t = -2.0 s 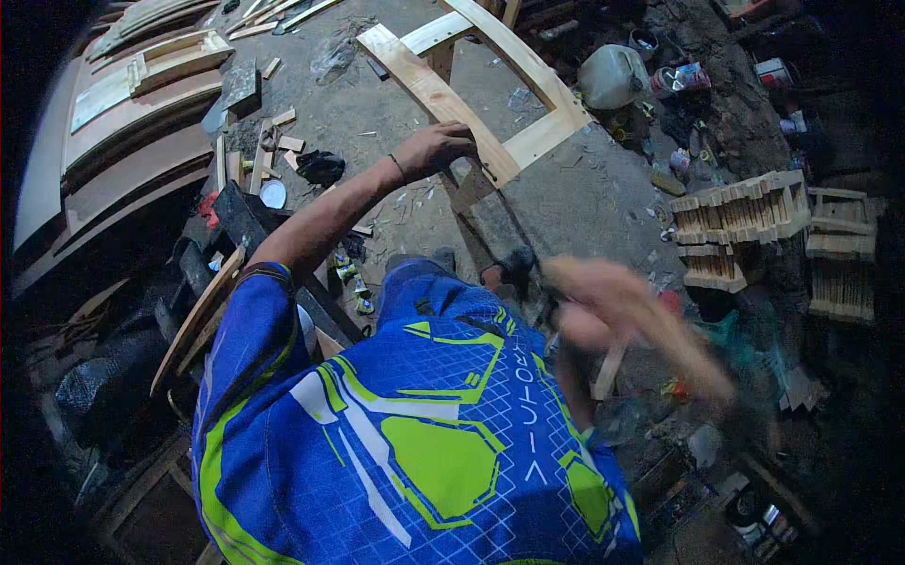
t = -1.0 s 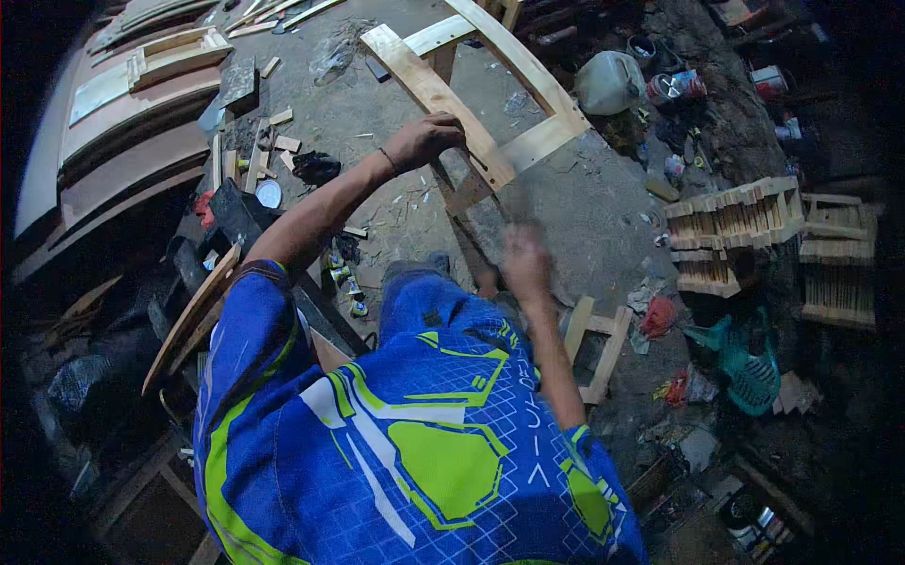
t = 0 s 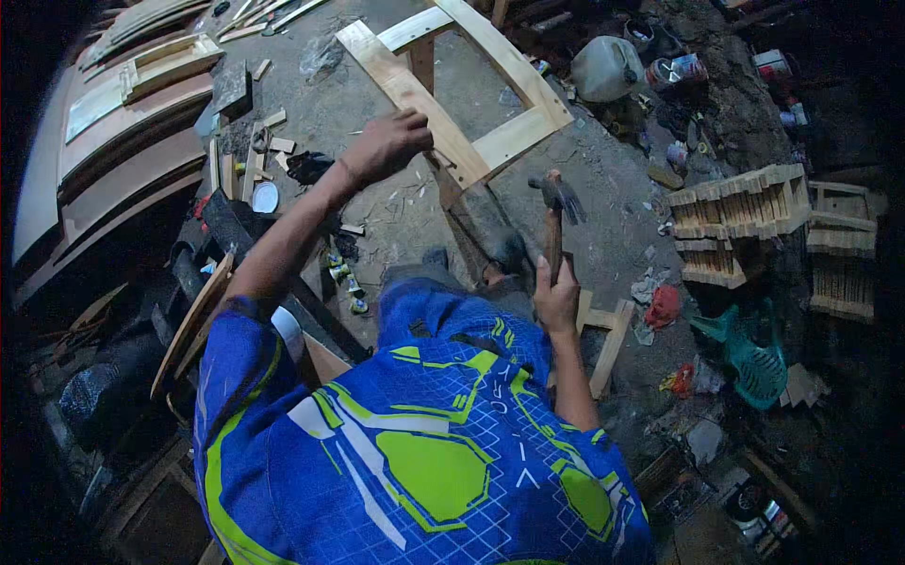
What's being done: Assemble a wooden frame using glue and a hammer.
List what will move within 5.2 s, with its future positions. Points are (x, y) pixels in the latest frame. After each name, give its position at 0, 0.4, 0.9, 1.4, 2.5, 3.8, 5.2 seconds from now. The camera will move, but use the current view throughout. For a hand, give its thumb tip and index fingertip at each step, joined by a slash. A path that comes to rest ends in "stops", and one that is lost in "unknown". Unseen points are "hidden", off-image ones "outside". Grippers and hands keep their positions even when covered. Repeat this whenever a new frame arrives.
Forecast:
claw hammer with wooden handle: (554, 226) (566, 236) (610, 142) (515, 193) (592, 138) (518, 172) outside
wooden frame with three long legs: (452, 88) (435, 103) (406, 113) (400, 117) (400, 119) (404, 118) (374, 161)
left hand: (427, 147)/(429, 142) (491, 129)/(483, 125) (474, 139)/(466, 130) (470, 146)/(460, 140) (461, 143)/(451, 140) (346, 92)/(338, 94) (333, 153)/(325, 152)
right hand: (543, 264)/(549, 262) (556, 263)/(560, 266) (588, 192)/(586, 192) (524, 213)/(532, 209) (573, 182)/(571, 178) (532, 205)/(536, 194) outside

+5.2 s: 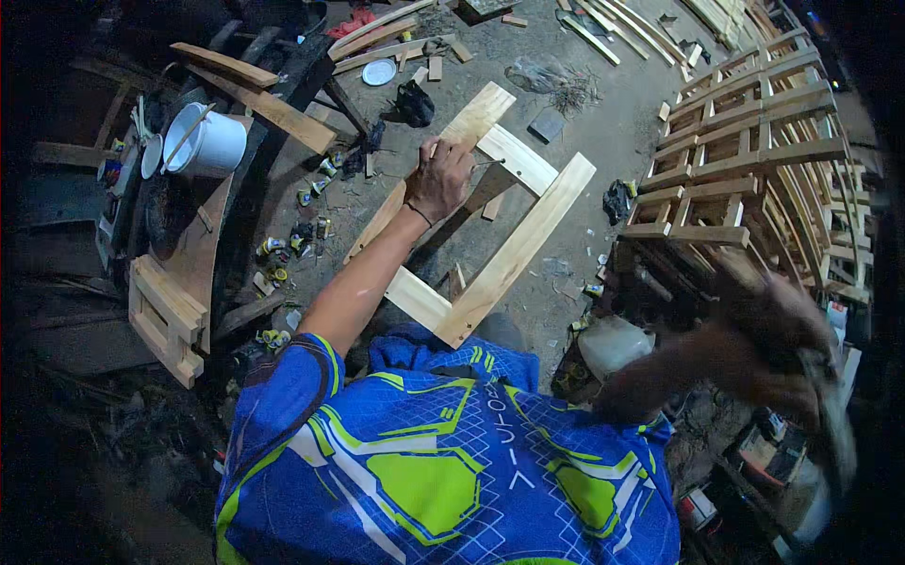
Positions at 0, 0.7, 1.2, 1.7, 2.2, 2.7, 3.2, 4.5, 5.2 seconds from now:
claw hammer with wooden handle: (806, 367) (791, 393) (571, 227) (566, 230) (629, 283) (495, 246) (207, 284) (134, 292) (134, 292)
wooden frame with three long legs: (474, 219) (472, 219) (464, 219) (465, 219) (462, 218) (449, 209) (511, 219) (390, 241) (417, 345)
left hand: (469, 171)/(468, 163) (466, 174)/(465, 167) (463, 162)/(455, 155) (480, 172)/(475, 168) (473, 173)/(469, 168) (491, 216)/(503, 204) (205, 242)/(204, 250) (366, 262)/(378, 212) (428, 244)/(457, 221)
right hand: (724, 292)/(741, 267) (717, 325)/(735, 290) (555, 267)/(567, 263) (557, 264)/(567, 259) (579, 264)/(599, 248) (497, 284)/(501, 274) (564, 267)/(568, 258) (500, 392)/(488, 367) (431, 320)/(441, 289)

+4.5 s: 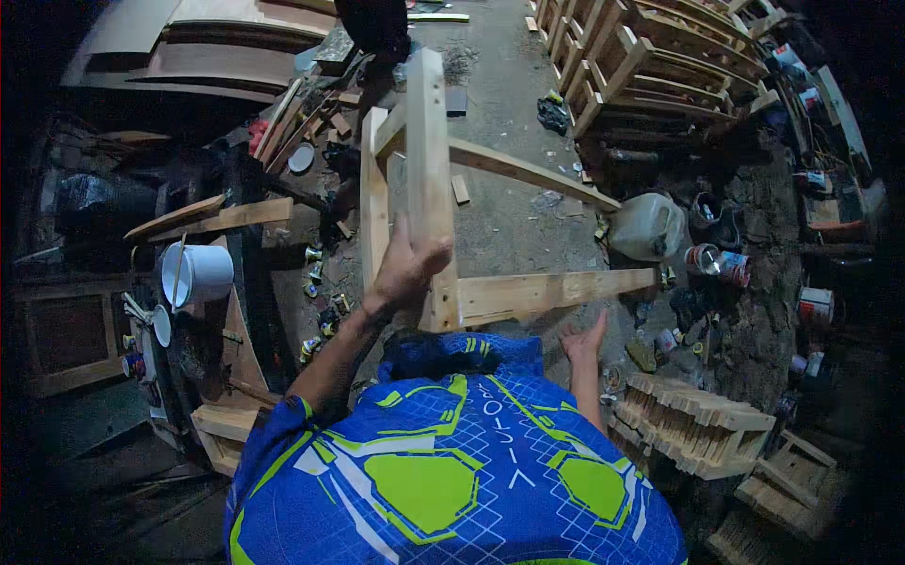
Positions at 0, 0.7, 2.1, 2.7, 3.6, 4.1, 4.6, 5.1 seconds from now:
wooden frame with three long legs: (452, 212) (531, 257) (447, 208) (444, 221) stops
thin wooden glue stick: (178, 271) (178, 271) (178, 271) (178, 271) (178, 274) (215, 224) (238, 248) (264, 253)
left hand: (443, 246)/(423, 210) (487, 180)/(490, 162) (396, 219)/(410, 221) (440, 251)/(440, 238) (344, 344)/(343, 341) (367, 372)/(368, 369) (371, 381)/(376, 377) (346, 360)/(353, 354)
right hand: (608, 301)/(584, 292) (525, 249)/(513, 227) (496, 203)/(501, 187) (540, 259)/(548, 232) (161, 281)/(153, 276) (173, 247)/(177, 242) (195, 291)/(198, 284) (228, 264)/(230, 252)

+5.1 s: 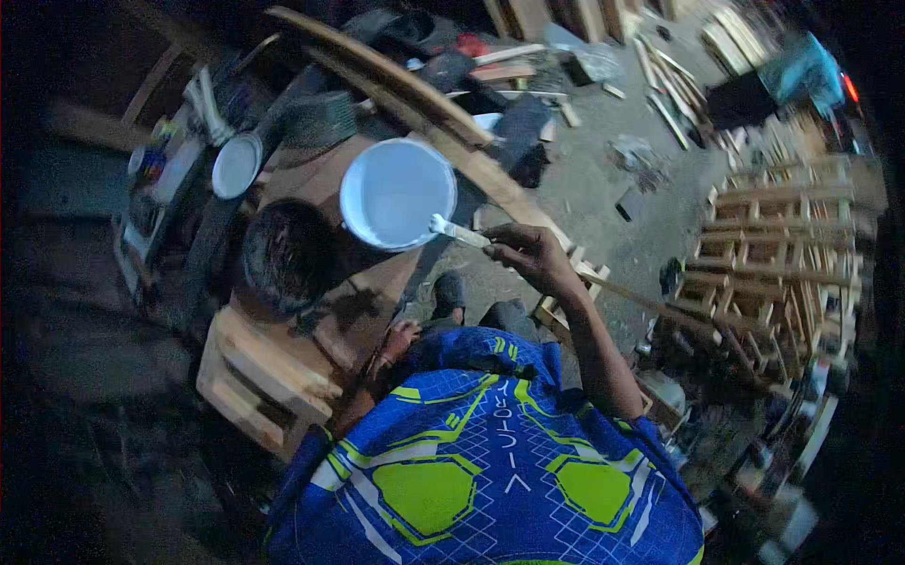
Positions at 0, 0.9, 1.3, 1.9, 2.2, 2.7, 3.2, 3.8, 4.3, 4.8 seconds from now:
thin wooden glue stick: (474, 237) (660, 302) (650, 291) (643, 286) (639, 284) (623, 401) (610, 399) (622, 399) (619, 352) (456, 174)
left hand: (413, 325)/(418, 323) (396, 296)/(393, 298) unknown
right hand: (490, 252)/(486, 238) (657, 308)/(659, 304) (648, 306)/(656, 294) (643, 308)/(653, 295) (635, 309)/(646, 296) (611, 408)/(632, 407) (602, 404)/(618, 405) (616, 405)/(639, 399) (622, 357)/(637, 348) (490, 183)/(472, 170)

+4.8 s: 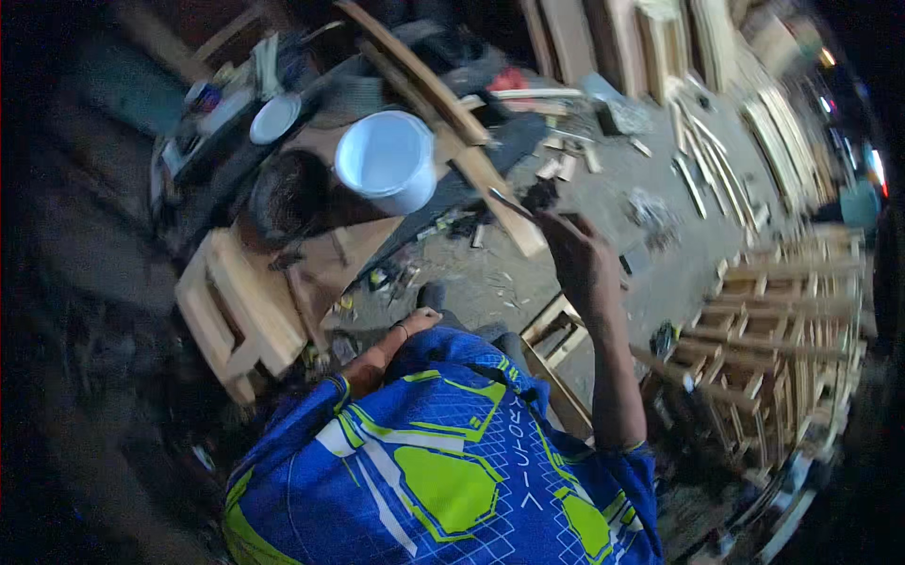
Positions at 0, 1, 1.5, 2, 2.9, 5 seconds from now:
thin wooden glue stick: (520, 209) (438, 161) (644, 384) (570, 370) (619, 311) hidden
left hand: (437, 313)/(434, 318) (399, 335)/(401, 344) (400, 325)/(397, 329) (384, 316)/(379, 319) (389, 331)/(389, 332) (320, 348)/(320, 342)
right hand: (552, 235)/(542, 218) (459, 166)/(459, 164) (633, 403)/(638, 385) (565, 387)/(574, 369) (612, 325)/(618, 313) (408, 248)/(416, 237)

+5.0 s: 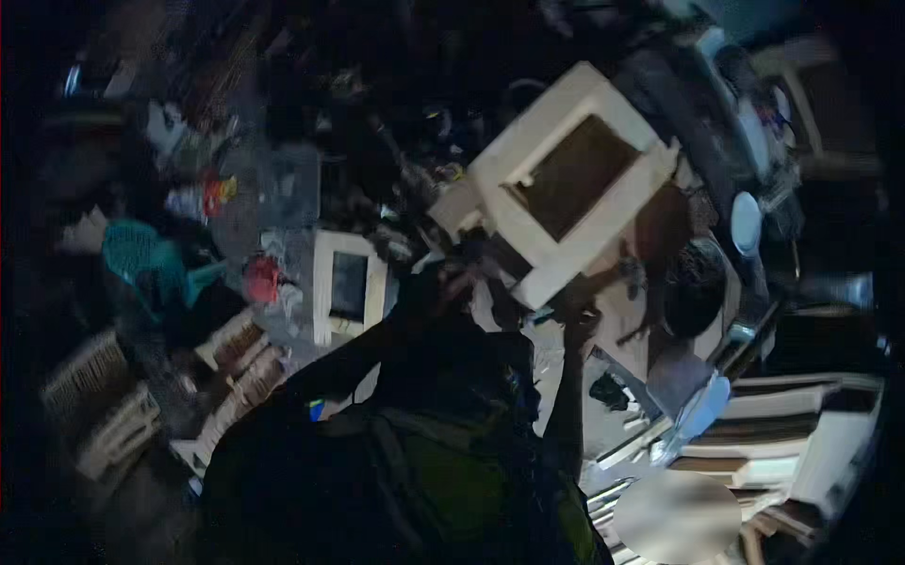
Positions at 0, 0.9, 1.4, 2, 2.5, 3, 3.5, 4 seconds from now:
claw hammer with wooden handle: (611, 350) (621, 321) (557, 434) outside outside (468, 541) (475, 522) (461, 513)
small rectangular wooden frame: (348, 287) (350, 290) (270, 241) (595, 478) outside (510, 544) (510, 523) (504, 519)
left hand: (468, 280)/(465, 263) (359, 259)/(364, 257) (304, 259)/(320, 250) (537, 393)/(578, 373) (502, 529)/(553, 523) (559, 523)/(562, 507) (559, 503)/(556, 487) (565, 480)/(553, 473)
right hand: (578, 309)/(586, 307) (616, 336)/(607, 321) (534, 454)/(535, 442) outside outside (476, 544)/(480, 545) (479, 521)/(479, 519) (472, 519)/(471, 512)

